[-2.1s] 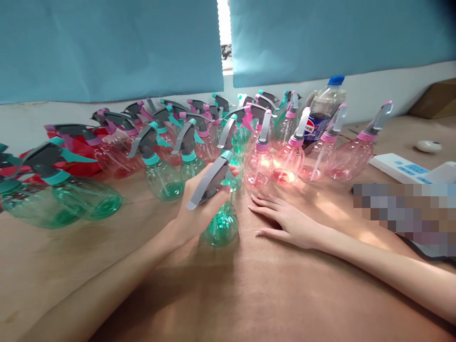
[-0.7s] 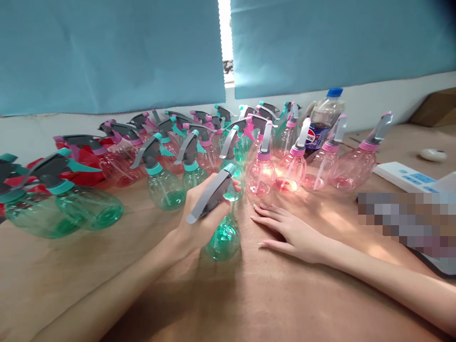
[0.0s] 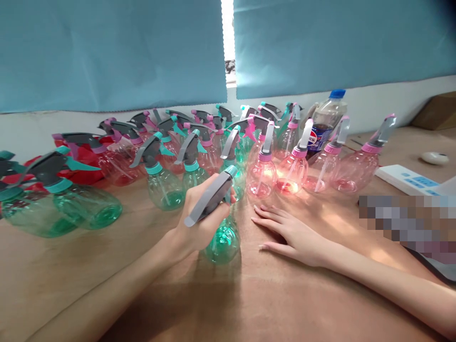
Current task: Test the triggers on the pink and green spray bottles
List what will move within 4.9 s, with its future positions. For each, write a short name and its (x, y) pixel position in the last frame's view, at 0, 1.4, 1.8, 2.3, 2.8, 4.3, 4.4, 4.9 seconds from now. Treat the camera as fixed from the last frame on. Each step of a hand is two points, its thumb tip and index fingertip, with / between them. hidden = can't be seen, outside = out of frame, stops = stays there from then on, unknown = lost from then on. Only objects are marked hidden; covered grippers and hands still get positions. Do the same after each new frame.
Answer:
left hand: (228, 204)/(233, 203) (228, 205)/(234, 196) (230, 205)/(235, 194) (225, 202)/(231, 201) (226, 203)/(232, 201) (231, 205)/(239, 187) stops

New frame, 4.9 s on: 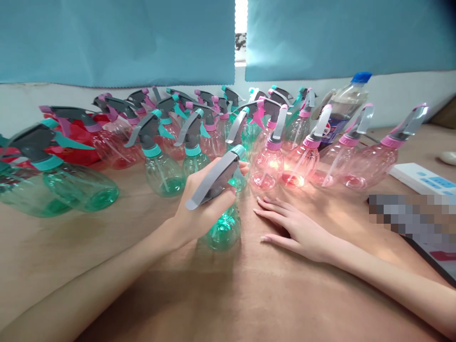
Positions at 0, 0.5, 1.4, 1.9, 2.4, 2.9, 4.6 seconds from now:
left hand: (234, 195)/(247, 172) (234, 192)/(246, 174) (230, 193)/(238, 189) (235, 189)/(247, 173) (236, 188)/(247, 173) (236, 186)/(247, 174) (230, 194)/(233, 190)

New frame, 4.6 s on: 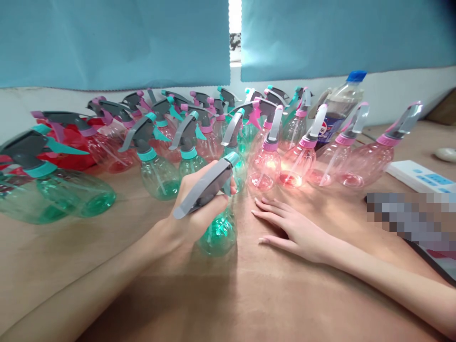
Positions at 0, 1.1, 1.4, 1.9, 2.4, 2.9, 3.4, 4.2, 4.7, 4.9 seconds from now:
green spray bottle with gray head: (214, 215) (217, 213) (218, 213) (200, 230) (112, 230) (118, 192) (118, 184) (117, 178) stops
green spray bottle with gray head: (155, 165) (155, 165) (155, 165) (155, 165) (155, 165) (155, 165) (155, 165) (155, 174) (158, 176) (157, 180)
right hand: (262, 243)/(252, 214) (261, 243)/(251, 214) (260, 244)/(251, 216) (201, 269)/(207, 224) (94, 262)/(115, 220) (94, 211)/(116, 177) (101, 203)/(117, 170) (136, 184)/(161, 155) (144, 195)/(163, 168) (145, 200)/(163, 171)

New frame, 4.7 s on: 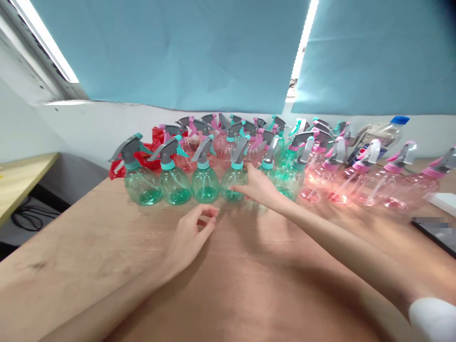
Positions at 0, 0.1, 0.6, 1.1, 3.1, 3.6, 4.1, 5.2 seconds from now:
green spray bottle with gray head: (235, 175) (236, 177) (258, 211) (302, 219) hidden (313, 211) stops
left hand: (213, 218)/(217, 215) (214, 218)/(218, 215) (269, 212)/(252, 180) (321, 201)/(317, 183) unknown
right hand: (230, 187)/(240, 168) (232, 190)/(240, 171) (261, 228)/(261, 199) (299, 239)/(304, 211) (322, 240)/(305, 214) (321, 235)/(305, 215) stops

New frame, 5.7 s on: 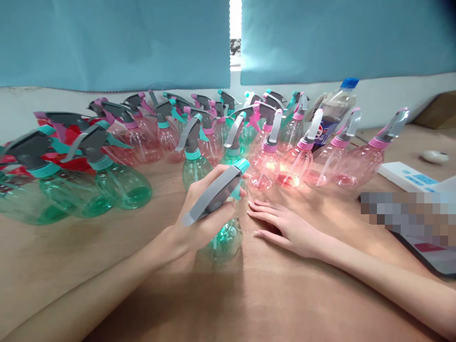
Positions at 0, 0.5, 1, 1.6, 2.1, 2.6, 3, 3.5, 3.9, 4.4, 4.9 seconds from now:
left hand: (237, 207)/(236, 195) (237, 206)/(237, 191) (240, 203)/(241, 189) stops

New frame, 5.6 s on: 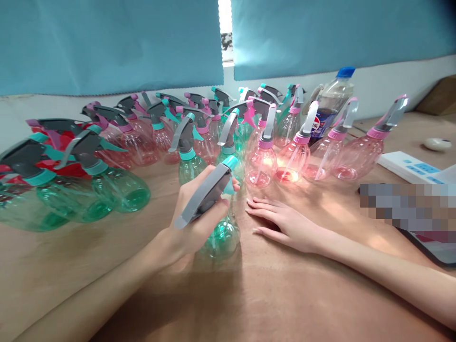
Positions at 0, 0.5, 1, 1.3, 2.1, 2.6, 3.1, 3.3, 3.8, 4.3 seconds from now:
green spray bottle with gray head: (217, 219) (217, 218) (218, 217) (217, 217) (216, 218) (214, 219) (214, 217) (214, 219) (184, 238) (117, 245)
left hand: (229, 202)/(231, 194) (230, 200)/(231, 197) (232, 199)/(241, 180) (231, 200)/(240, 181) (227, 199)/(236, 188) (225, 200)/(222, 202) (228, 199)/(234, 187) (228, 201)/(236, 183) (195, 212)/(202, 194) (128, 221)/(123, 191)
right hand: (256, 234)/(244, 212) (256, 233)/(244, 212) (256, 234)/(244, 212) (256, 233)/(245, 212) (256, 234)/(244, 213) (257, 233)/(243, 212) (257, 234)/(244, 214) (257, 235)/(244, 214) (199, 275)/(194, 224) (109, 275)/(129, 235)

